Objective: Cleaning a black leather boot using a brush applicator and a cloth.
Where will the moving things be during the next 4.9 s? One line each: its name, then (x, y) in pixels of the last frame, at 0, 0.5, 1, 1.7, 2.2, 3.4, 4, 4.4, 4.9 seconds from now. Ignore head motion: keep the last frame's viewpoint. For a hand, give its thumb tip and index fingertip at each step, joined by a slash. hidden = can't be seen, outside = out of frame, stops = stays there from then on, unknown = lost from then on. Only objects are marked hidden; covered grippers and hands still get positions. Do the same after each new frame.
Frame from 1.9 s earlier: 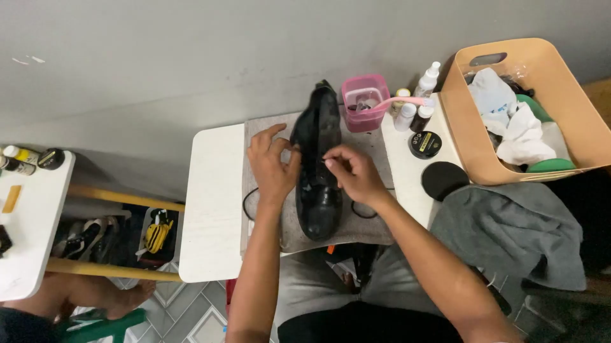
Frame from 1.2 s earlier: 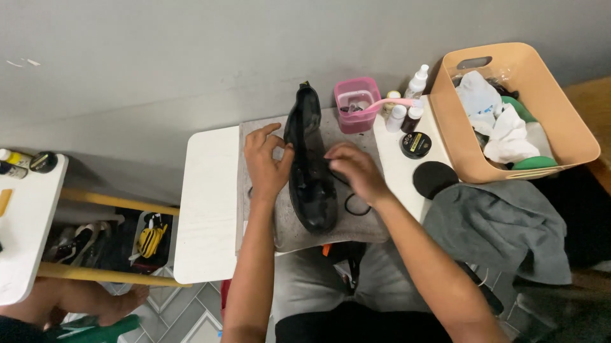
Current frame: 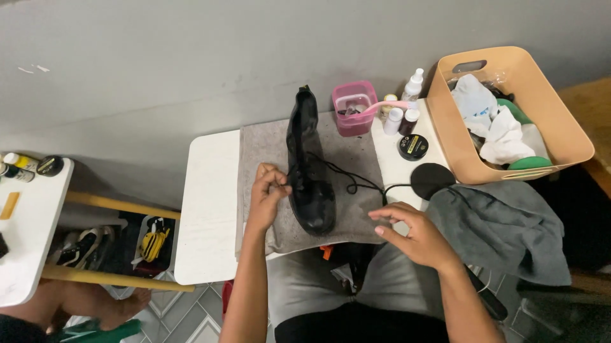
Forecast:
black leather boot: (308, 164) (299, 162) (298, 163) (292, 163) (291, 165) (294, 170) stops
black shoelace: (353, 181) (349, 175) (344, 177) (342, 176) (336, 174) (321, 180) (340, 175) (363, 186) (339, 184)
left hand: (288, 186)/(284, 185) (317, 212)/(312, 206) (295, 179)/(299, 187) (282, 193)/(284, 198) (250, 185)/(251, 191) (282, 153)/(273, 156) (280, 154)/(273, 157) (278, 156)/(265, 153) (286, 174)/(289, 175)
right hand: (375, 229)/(370, 216) (308, 181)/(307, 185) (288, 246)/(285, 251) (291, 206)/(291, 217) (298, 199)/(295, 197) (306, 183)/(311, 180) (380, 184)/(358, 174) (449, 181)/(426, 178) (381, 209)/(369, 193)

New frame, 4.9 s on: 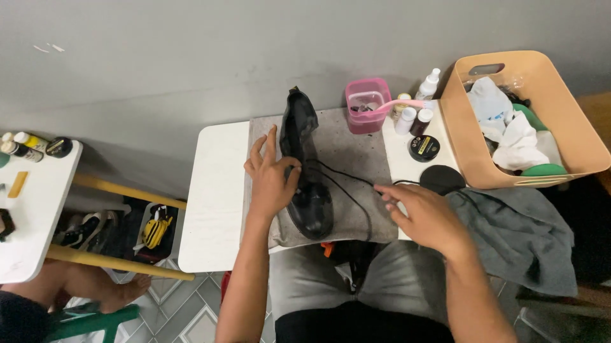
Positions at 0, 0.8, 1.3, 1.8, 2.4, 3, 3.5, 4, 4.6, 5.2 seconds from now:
black shoelace: (348, 181) (351, 176) (349, 172) (305, 215) (306, 215) (297, 241) (295, 236) (291, 238) (289, 246) (286, 241)
left hand: (296, 169)/(298, 169) (301, 202)/(299, 190) (301, 206)/(300, 204) (299, 250)/(308, 201) (325, 280)/(315, 289) (298, 179)/(297, 183) (287, 174)/(287, 178) (287, 177)/(286, 181) (293, 165)/(279, 160) (287, 159)/(279, 162)
right hand: (390, 208)/(379, 192) (300, 186)/(299, 186) (304, 195)/(304, 205) (306, 259)/(300, 257) (314, 205)/(308, 222) (292, 211)/(297, 219) (312, 193)/(309, 188) (308, 185)/(321, 188) (305, 180)/(303, 173) (345, 189)/(361, 195)

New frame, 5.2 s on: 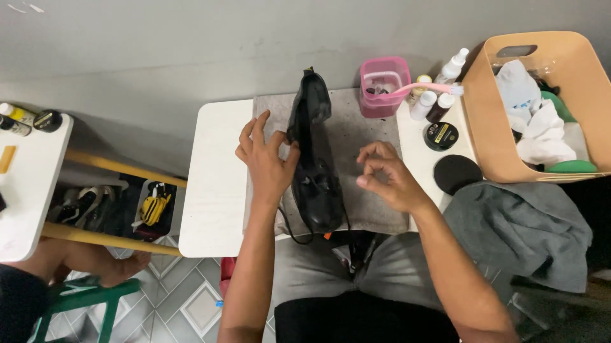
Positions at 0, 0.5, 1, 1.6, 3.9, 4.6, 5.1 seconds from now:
black leather boot: (312, 154) (314, 153) (314, 154) (317, 155) (287, 155) (287, 157) (291, 154)
black shoelace: (291, 232) (348, 172) (400, 180) (367, 187) hidden (222, 222) (222, 222)
left hand: (294, 144)/(286, 147) (297, 144)/(288, 147) (295, 146)/(288, 146) (313, 171)/(308, 163) unknown
right hand: (356, 180)/(372, 187) (392, 180)/(378, 186) (557, 201)/(521, 211) (407, 205)/(411, 169) (305, 203)/(326, 203) (306, 204)/(327, 204) (304, 185)/(325, 202)

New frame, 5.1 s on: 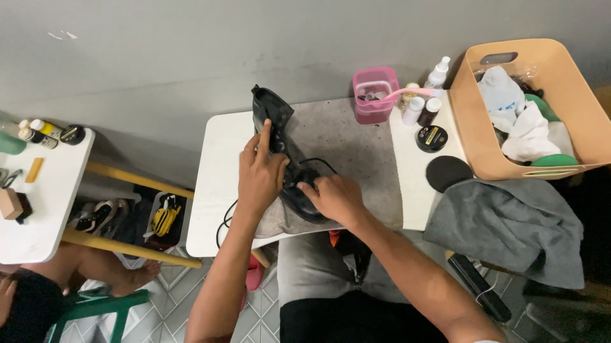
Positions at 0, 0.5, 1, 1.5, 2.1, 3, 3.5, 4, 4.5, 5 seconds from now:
black leather boot: (289, 157) (289, 153) (286, 154) (308, 147) (328, 150) (326, 153) (326, 153) (329, 155) (309, 148) (301, 147)
black shoelace: (226, 221) (226, 221) (230, 217) (225, 202) (231, 198) stops
left hand: (285, 158)/(283, 161) (282, 160)/(280, 161) (288, 178)/(280, 179) (130, 200)/(135, 206) (299, 152)/(289, 134) (291, 226)/(275, 189) (314, 171)/(309, 162) (337, 116)/(326, 115) (282, 110)/(275, 118) (252, 118)/(261, 110)
right hand: (302, 186)/(322, 202) (302, 162)/(313, 164) (305, 164)/(314, 167) (335, 141)/(343, 150) (344, 163)/(347, 172) (454, 220)/(456, 209) (445, 223)/(458, 213) (447, 215)/(459, 210) stops

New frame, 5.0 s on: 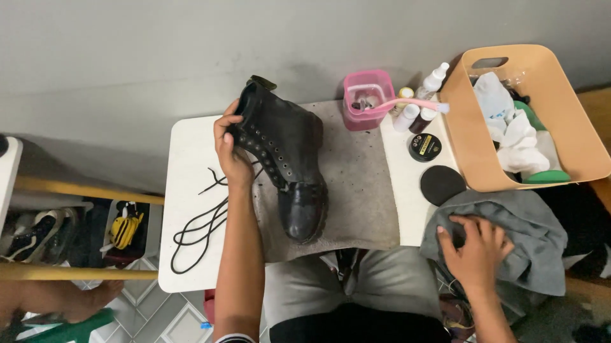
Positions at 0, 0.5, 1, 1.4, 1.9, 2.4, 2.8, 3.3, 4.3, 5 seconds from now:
black leather boot: (289, 160) (299, 161) (314, 164) stops
clear toothbrush: hidden (377, 119) (376, 112) (385, 117) (389, 119) (393, 125) (382, 196) (371, 219) (345, 235) (373, 235)
left hand: (233, 133)/(242, 121) (255, 152)/(254, 113) (272, 151)/(281, 115) (282, 135)/(278, 132) (280, 135)/(280, 138) stops
right hand: (443, 229)/(453, 222) (359, 125)/(364, 95) (392, 123)/(384, 111) (394, 140)/(390, 132) (383, 147)/(385, 135) (387, 149)/(382, 140) (389, 200)/(383, 200) (372, 223)/(372, 220) (345, 217)/(349, 215) (372, 218)/(377, 216)

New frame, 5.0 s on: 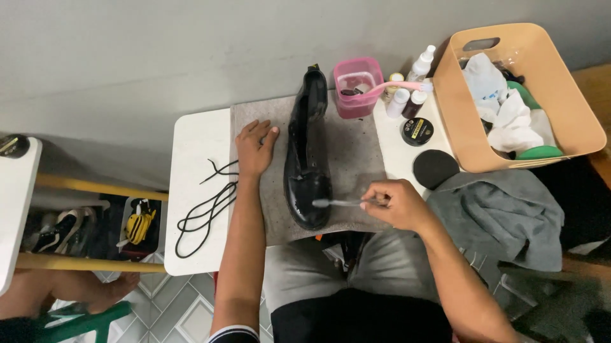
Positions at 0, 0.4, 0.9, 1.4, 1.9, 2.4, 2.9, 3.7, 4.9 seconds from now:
clear toothbrush: (346, 203) (371, 186) (374, 191) stops
white spray bottle: (421, 65) (421, 65) (421, 65) (421, 65) (446, 50) (399, 207) (359, 207) (331, 199) (393, 163)
grey cloth: (498, 215) (498, 215) (486, 207) stops
left hand: (276, 125)/(275, 128) (275, 126)/(274, 131) (275, 131)/(276, 129) (275, 130)/(274, 126) (274, 129)/(272, 125) (273, 125)/(274, 130) (273, 126)/(273, 131) (241, 122)/(259, 125) (252, 123)/(263, 127)
right hand: (365, 201)/(370, 198) (376, 186)/(376, 169) (504, 215)/(517, 214) (467, 124)/(475, 112) (441, 52)/(452, 47) (423, 200)/(405, 205) (348, 191)/(355, 216) (311, 195)/(343, 218) (386, 147)/(377, 160)

